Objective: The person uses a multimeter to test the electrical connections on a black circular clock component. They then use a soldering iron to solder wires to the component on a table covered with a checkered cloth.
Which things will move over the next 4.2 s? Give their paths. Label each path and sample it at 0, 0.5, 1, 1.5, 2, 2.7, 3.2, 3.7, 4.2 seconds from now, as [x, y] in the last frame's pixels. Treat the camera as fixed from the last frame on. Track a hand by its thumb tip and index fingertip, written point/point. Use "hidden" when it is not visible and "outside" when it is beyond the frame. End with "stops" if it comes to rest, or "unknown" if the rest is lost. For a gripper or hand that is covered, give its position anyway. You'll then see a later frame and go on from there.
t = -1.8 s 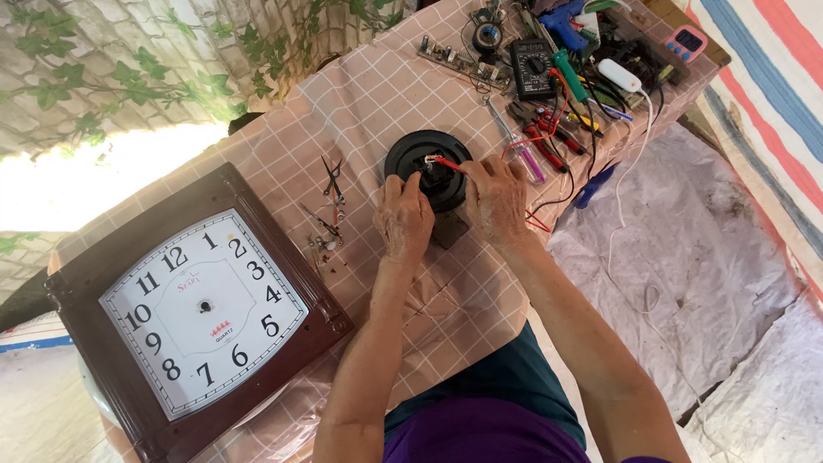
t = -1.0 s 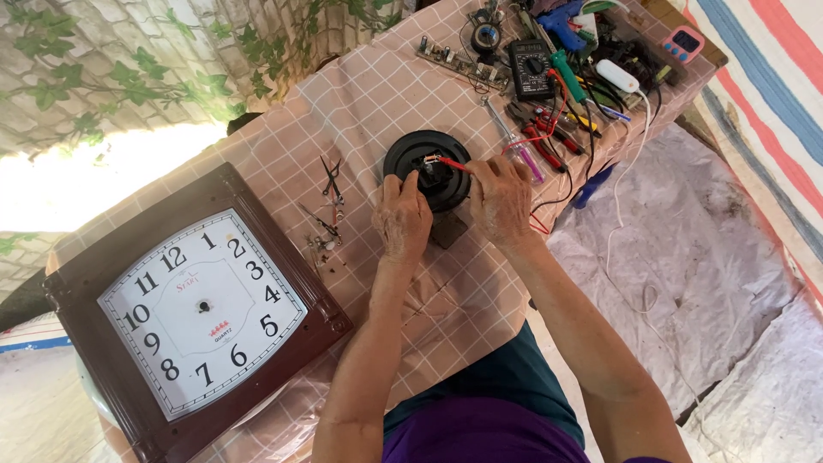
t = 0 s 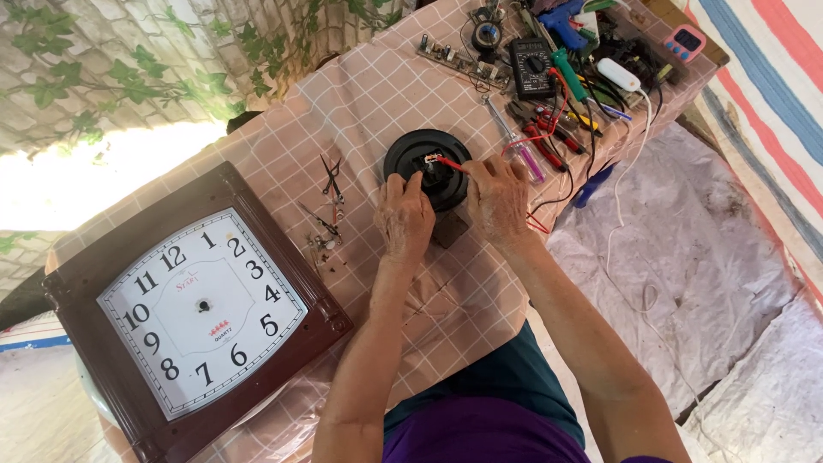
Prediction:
black multimeter probe: [422, 171] [420, 169] [414, 162] [415, 165] [414, 162] [403, 161] [421, 170] stops
left hand: [414, 186]/[419, 178] [411, 184]/[416, 173] [405, 179]/[408, 166] [405, 182]/[409, 168] [404, 182]/[408, 165] [408, 189]/[402, 163] [412, 188]/[409, 171] [406, 183]/[393, 180] [412, 184]/[414, 169]
right hand: [473, 179]/[463, 171] [472, 179]/[465, 168] [470, 189]/[468, 171] [473, 191]/[470, 172] [476, 187]/[472, 173] [475, 196]/[473, 176] [477, 185]/[471, 171] [474, 186]/[466, 172] [469, 181]/[464, 166]

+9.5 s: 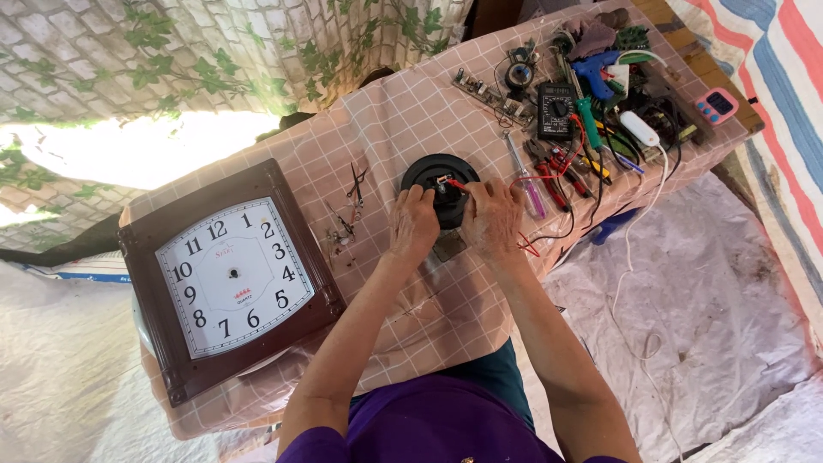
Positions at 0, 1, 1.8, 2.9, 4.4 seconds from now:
left hand: [424, 189]/[414, 194] [431, 184]/[427, 195] [434, 183]/[428, 200] [435, 185]/[425, 203] [433, 185]/[428, 181]

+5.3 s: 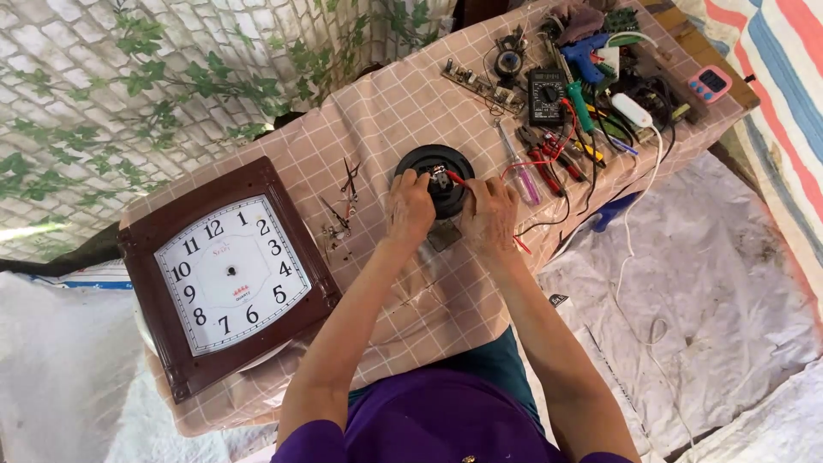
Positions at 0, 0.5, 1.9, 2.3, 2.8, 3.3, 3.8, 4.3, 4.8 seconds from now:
red multimeter probe: [458, 180] [452, 180] [454, 175] [451, 178] [447, 179] [453, 181] [448, 177] [446, 176] [493, 165]
black multimeter probe: [430, 175] [429, 178] [427, 178] [425, 178] [426, 177] [421, 177] [423, 176] [421, 176] [478, 173]
left hand: [424, 179]/[431, 165] [421, 183]/[414, 189] [424, 186]/[423, 187] [423, 188]/[423, 189] [423, 185]/[423, 183] [413, 194]/[414, 174] [414, 182]/[415, 177] [414, 187]/[414, 174] [473, 196]/[471, 164]
right hand: [470, 196]/[467, 185] [462, 198]/[460, 183] [464, 190]/[461, 180] [463, 194]/[459, 182] [458, 195]/[455, 183] [465, 198]/[461, 185] [459, 192]/[455, 182] [460, 193]/[455, 181] [496, 184]/[494, 175]

